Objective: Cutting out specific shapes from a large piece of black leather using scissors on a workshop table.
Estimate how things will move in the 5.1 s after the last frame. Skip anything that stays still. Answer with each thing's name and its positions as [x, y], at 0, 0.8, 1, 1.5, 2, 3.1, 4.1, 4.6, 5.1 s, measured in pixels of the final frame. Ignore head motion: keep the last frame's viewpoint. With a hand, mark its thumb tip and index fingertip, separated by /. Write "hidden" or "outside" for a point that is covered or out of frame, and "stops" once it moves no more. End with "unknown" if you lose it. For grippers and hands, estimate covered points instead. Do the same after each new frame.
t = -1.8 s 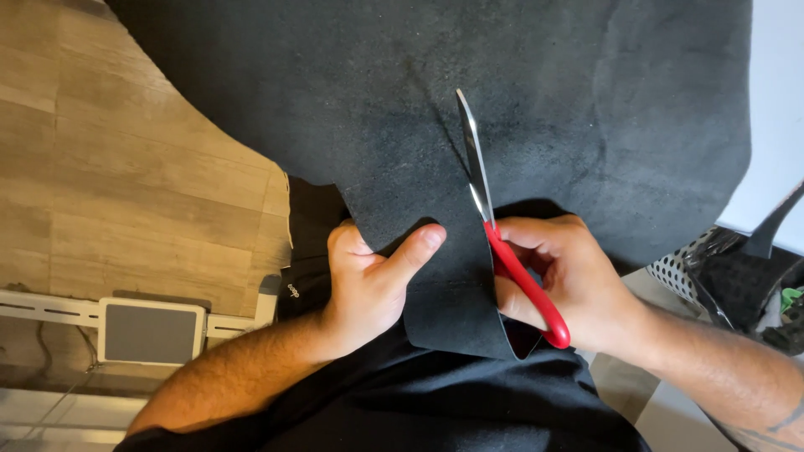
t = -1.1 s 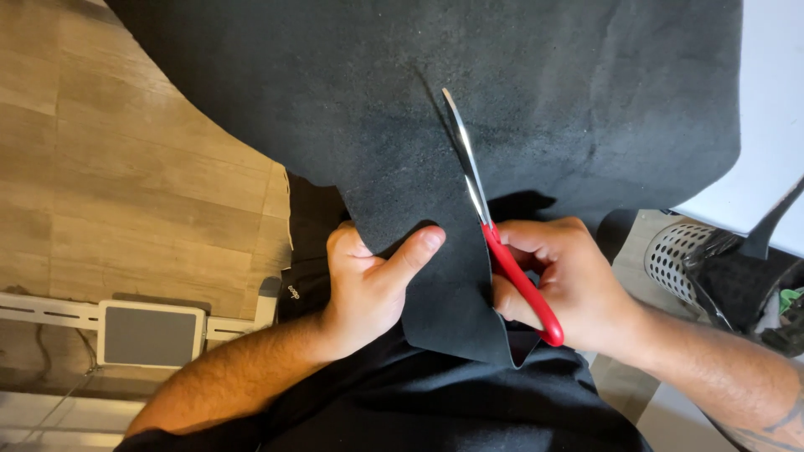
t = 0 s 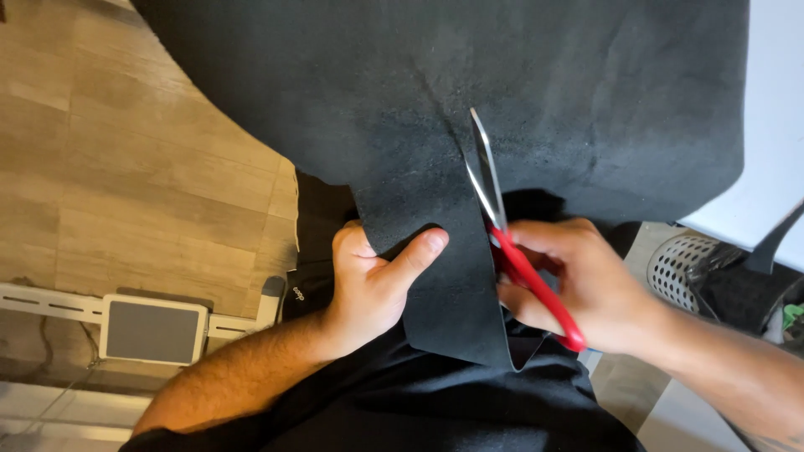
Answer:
red-handled scissors: [501, 236] [541, 180] [533, 180] [534, 177] [543, 177] [516, 180] [439, 198] [429, 198] [421, 201]
black leather strip with notched end: [448, 286] [412, 270] [415, 270] [409, 280] [392, 286] [394, 290] [396, 287] [408, 290] [413, 296]
large black leather hide: [484, 98] outside outside outside outside outside outside outside hidden
left hand: [437, 237]/[435, 237] [425, 278]/[430, 275] [427, 277]/[420, 282] [413, 268]/[422, 247] [359, 254]/[402, 239] [376, 245]/[399, 244] [377, 249]/[402, 232] [390, 248]/[409, 223] [397, 249]/[409, 214]
right hand: [493, 288]/[490, 282] [608, 228]/[630, 201] [599, 214]/[584, 214] [592, 215]/[556, 210] [639, 178]/[627, 191] [587, 192]/[590, 180] [481, 204]/[510, 180] [507, 224]/[497, 186] [495, 228]/[492, 188]

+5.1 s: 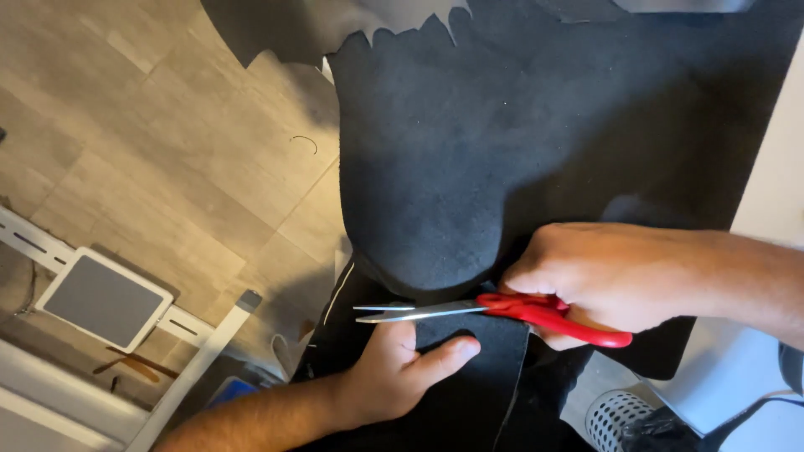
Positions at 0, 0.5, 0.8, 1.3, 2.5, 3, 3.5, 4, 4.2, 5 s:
red-handled scissors: [490, 304] [505, 304] [701, 395] outside [616, 344] [683, 378] [658, 444] [636, 427] outside outside
black leather strip with notched end: [471, 383] [500, 415] outside outside [612, 276] [673, 334] outside outside outside outside
left hand: [472, 340]/[484, 313] [503, 381]/[449, 391] [574, 445]/[519, 429] outside [558, 338]/[580, 250] [666, 388]/[727, 351] outside outside outside [735, 442]/outside
right hand: [545, 350]/[555, 319] [521, 347]/[525, 321] outside/[630, 379] outside [571, 351]/[594, 319] [624, 378]/[653, 348] outside/[627, 420] [596, 438]/[610, 404] outside/[702, 415] outside/[698, 422]

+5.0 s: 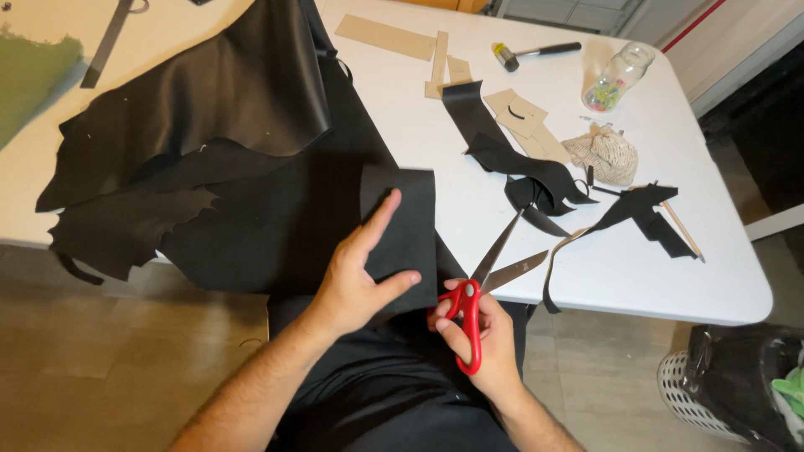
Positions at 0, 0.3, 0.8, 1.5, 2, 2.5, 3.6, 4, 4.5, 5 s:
red-handled scissors: [471, 291] [470, 331] [439, 329] [440, 326] [439, 332] [438, 335] [439, 333] [436, 336] [432, 338] [426, 339]
black leather strip with notched end: [401, 236] [383, 220] [383, 224] [392, 235] [389, 234] [386, 232] [392, 246] [391, 245] [385, 239] [378, 236]
left hand: [416, 275]/[395, 194] [402, 257]/[366, 174] [412, 272]/[363, 183] [419, 280]/[373, 199] [418, 283]/[372, 203] [415, 283]/[368, 202] [419, 299]/[377, 217] [417, 300]/[374, 217] [405, 283]/[378, 217] [399, 274]/[373, 209]
right hand: [439, 318]/[445, 287] [449, 357]/[443, 345] [426, 366]/[424, 342] [425, 354]/[424, 340] [428, 356]/[427, 343] [430, 355]/[427, 352] [427, 354]/[422, 338] [426, 353]/[423, 344] [424, 356]/[420, 350] [420, 360]/[415, 356]

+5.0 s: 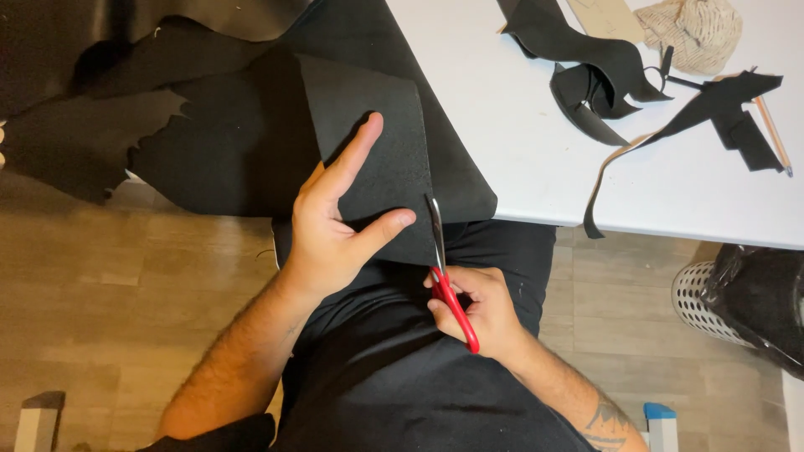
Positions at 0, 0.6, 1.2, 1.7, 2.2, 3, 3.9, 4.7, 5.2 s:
red-handled scissors: [441, 277] [441, 278] [444, 281] [453, 282] [453, 281] [452, 279] [457, 276] [447, 273] [455, 269]
black leather strip with notched end: [381, 161] [380, 163] [386, 166] [395, 175] [393, 175] [393, 178] [397, 179] [392, 152] [405, 163]
left hand: [409, 209]/[373, 124] [417, 219]/[377, 128] [421, 216]/[379, 123] [429, 227]/[393, 140] [431, 231]/[390, 146] [431, 235]/[390, 147] [436, 240]/[393, 154] [423, 213]/[382, 135] [436, 228]/[396, 158]
right hand: [433, 300]/[428, 295] [431, 301]/[426, 295] [433, 306]/[425, 295] [435, 302]/[462, 306] [434, 296]/[453, 303] [434, 303]/[453, 305] [439, 288]/[451, 299] [432, 305]/[446, 302] [431, 290]/[448, 289]

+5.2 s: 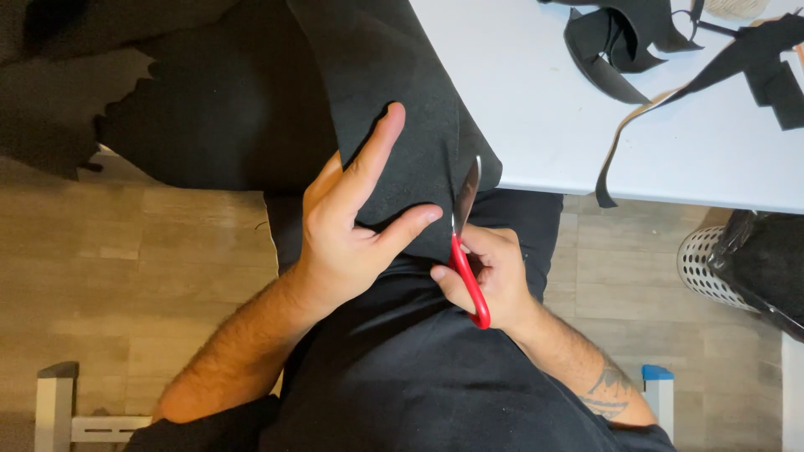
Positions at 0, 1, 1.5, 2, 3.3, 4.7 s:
black leather strip with notched end: [400, 126] [403, 134] [402, 158] [393, 133] [393, 147] [391, 145]
left hand: [436, 200]/[389, 119] [439, 213]/[391, 134] [413, 193]/[382, 108] [429, 178]/[360, 84] [433, 200]/[349, 112] [426, 189]/[392, 123]
right hand: [432, 267]/[450, 264] [433, 269]/[459, 267] [437, 270]/[467, 273] [433, 278]/[461, 277] [434, 273]/[459, 278] [436, 282]/[468, 282]

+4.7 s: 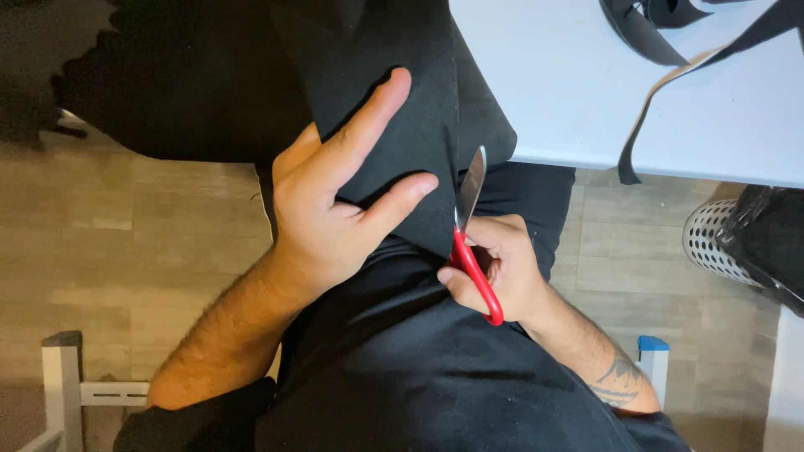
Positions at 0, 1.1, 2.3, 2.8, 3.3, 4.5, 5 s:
red-handled scissors: [460, 236] [465, 233] [466, 219] [457, 218] [465, 222] [465, 227] [476, 227]
black leather strip with notched end: [392, 113] [404, 119] [407, 112] [400, 118] [401, 128] [406, 142] [423, 151]
left hand: [432, 165]/[393, 86] [441, 172]/[402, 99] [438, 149]/[406, 88] [428, 157]/[409, 118] [433, 170]/[390, 116] [437, 188]/[393, 126] [452, 200]/[418, 142]
right hand: [441, 267]/[475, 267] [444, 250]/[466, 260] [442, 251]/[468, 250] [439, 254]/[461, 252] [439, 250]/[461, 248] [441, 257]/[471, 257] [447, 254]/[475, 253]

